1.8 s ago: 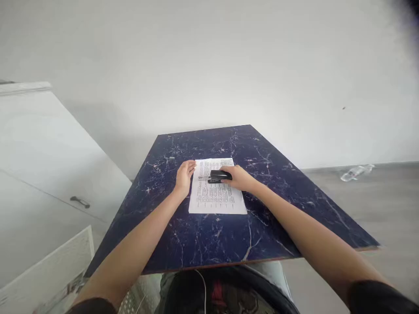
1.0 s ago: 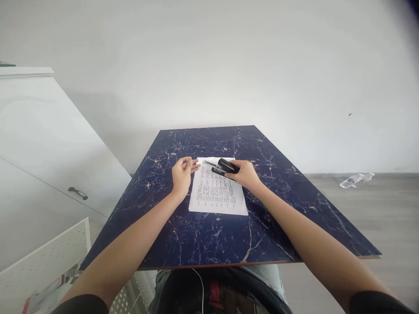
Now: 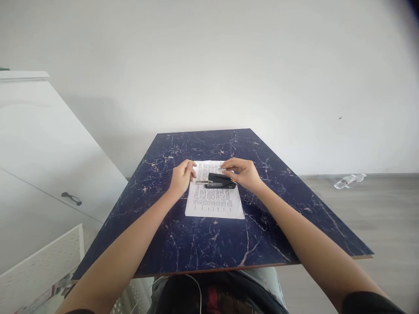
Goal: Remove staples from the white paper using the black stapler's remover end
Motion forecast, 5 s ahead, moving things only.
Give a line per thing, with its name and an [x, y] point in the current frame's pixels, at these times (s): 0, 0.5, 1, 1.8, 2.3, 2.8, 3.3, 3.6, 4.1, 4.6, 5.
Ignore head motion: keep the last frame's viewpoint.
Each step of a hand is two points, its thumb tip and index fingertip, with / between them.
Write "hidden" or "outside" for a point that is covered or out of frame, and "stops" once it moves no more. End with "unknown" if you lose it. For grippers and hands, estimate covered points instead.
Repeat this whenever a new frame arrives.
left hand: [192, 162]/[197, 166] [166, 164]/[170, 164] [169, 164]/[173, 164] [198, 174]/[197, 173] [203, 183]/[202, 183] [205, 184]/[203, 180] [205, 185]/[204, 182] [201, 186]/[204, 181] [203, 186]/[207, 180] [206, 185]/[208, 180] [180, 169]/[174, 164]
right hand: [224, 172]/[222, 170] [246, 160]/[244, 158] [254, 155]/[250, 156] [226, 169]/[222, 171] [224, 169]/[220, 172] [225, 169]/[220, 172] [224, 169]/[220, 171] [218, 184]/[215, 178] [217, 190]/[217, 186] stops

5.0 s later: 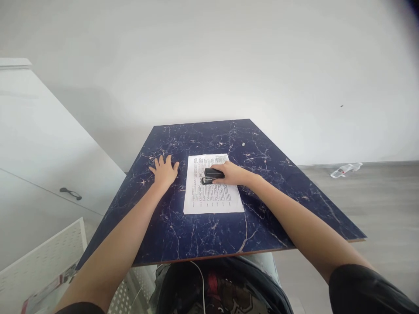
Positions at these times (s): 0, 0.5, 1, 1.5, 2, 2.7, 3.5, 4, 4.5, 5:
black stapler with orange button: [214, 175] [263, 177] [254, 177] [254, 177] [254, 177] [254, 177] [254, 177] [201, 188] [242, 165] [243, 169]
white printed paper sheets: [212, 185] [264, 187] [265, 187] [263, 186] [258, 186] [234, 190] [204, 196] [208, 195] [203, 184] [203, 184]
left hand: [177, 162]/[171, 156] [179, 165]/[171, 160] [178, 165]/[170, 160] [177, 165]/[170, 160] [178, 165]/[170, 159] [178, 164]/[170, 159] [187, 167]/[187, 163] [189, 170]/[187, 169] [183, 160]/[184, 159] [185, 159]/[189, 159]
right hand: [215, 182]/[213, 177] [264, 183]/[262, 178] [257, 154]/[255, 153] [241, 158]/[238, 147] [238, 157]/[234, 147] unknown

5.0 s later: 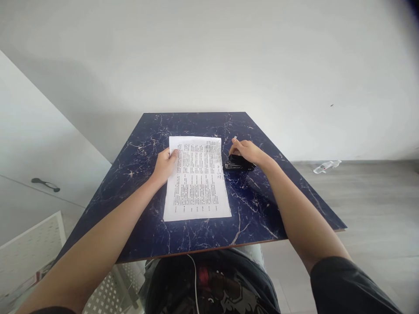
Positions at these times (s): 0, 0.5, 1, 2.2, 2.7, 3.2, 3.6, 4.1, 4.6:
black stapler with orange button: [240, 162] [231, 163] [227, 163] [224, 163] [223, 164] [222, 164] [219, 163] [230, 159] [218, 165]
white printed paper sheets: [196, 177] [198, 181] [199, 181] [200, 181] [200, 182] [200, 182] [200, 181] [200, 182] [202, 189]
left hand: [178, 150]/[182, 150] [182, 152]/[186, 154] [182, 154]/[186, 156] [183, 155]/[187, 157] [183, 155]/[187, 157] [183, 155]/[187, 157] [184, 155]/[188, 157] [184, 155]/[188, 158] [177, 156]/[176, 152]
right hand: [231, 139]/[231, 156] [223, 147]/[228, 160] [221, 148]/[226, 159] [218, 150]/[222, 161] [217, 151]/[221, 160] [217, 152]/[221, 160] [213, 156]/[218, 164] [226, 145]/[229, 155] [214, 144]/[215, 159]

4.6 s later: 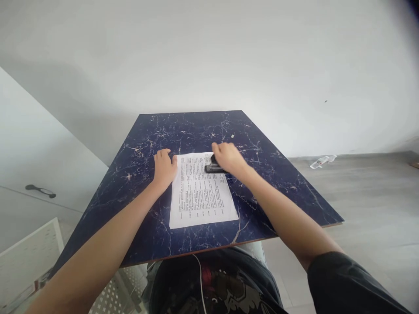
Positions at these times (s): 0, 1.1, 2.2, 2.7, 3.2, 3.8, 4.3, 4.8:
black stapler with orange button: [217, 165] [242, 169] [242, 169] [242, 169] [242, 169] [162, 176] [202, 173] [209, 172]
white printed paper sheets: [201, 189] [234, 182] [245, 182] [168, 186] [156, 188] [168, 188] [205, 184] [208, 183]
left hand: [175, 157]/[173, 153] [162, 154]/[165, 154] [117, 155]/[121, 155] [120, 159]/[124, 157] [120, 159]/[124, 157] [118, 160]/[123, 157] [122, 160]/[125, 156] [164, 148]/[170, 149]
right hand: [212, 143]/[213, 159] [227, 166]/[215, 162] [224, 149]/[219, 139] [152, 153]/[152, 143] [135, 146]/[140, 153] [167, 186]/[166, 178] [202, 184]/[194, 173] [225, 167]/[219, 165]

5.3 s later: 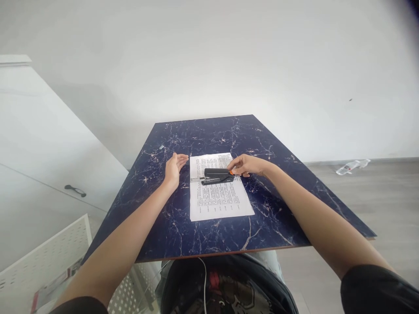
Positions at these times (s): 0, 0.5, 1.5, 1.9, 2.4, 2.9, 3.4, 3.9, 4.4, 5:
left hand: [176, 150]/[186, 157] [183, 152]/[192, 157] [187, 154]/[183, 153] [205, 166]/[199, 160] [195, 155]/[195, 156] [165, 151]/[164, 146] [167, 154]/[171, 152] [194, 163]/[198, 157] [195, 166]/[197, 162] [199, 172]/[199, 165]
right hand: [231, 173]/[227, 172] [219, 178]/[218, 174] [220, 176]/[220, 171] [212, 173]/[208, 158] [213, 162]/[210, 162] [251, 139]/[251, 140] [252, 150]/[250, 145] [247, 152]/[244, 146] [240, 158]/[239, 158] [240, 159]/[237, 159]

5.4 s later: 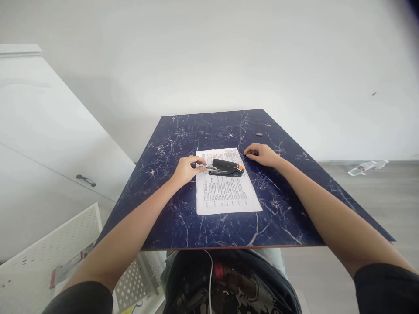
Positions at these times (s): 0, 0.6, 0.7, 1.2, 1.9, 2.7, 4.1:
black stapler with orange button: [226, 168] [226, 168] [226, 168] [226, 168] [224, 168] [251, 157] [246, 161]
white printed paper sheets: [225, 181] [225, 181] [225, 181] [225, 181] [225, 181] [215, 182] [217, 183]
left hand: [207, 169]/[206, 165] [208, 170]/[206, 166] [208, 170]/[206, 167] [198, 171]/[203, 164] [211, 167]/[214, 162] [197, 162]/[195, 160] [201, 159]/[204, 156]
right hand: [248, 156]/[244, 155] [247, 156]/[244, 156] [247, 156]/[244, 156] [241, 162]/[234, 156] [228, 177]/[223, 169] [251, 164]/[252, 159] [238, 146]/[252, 156]

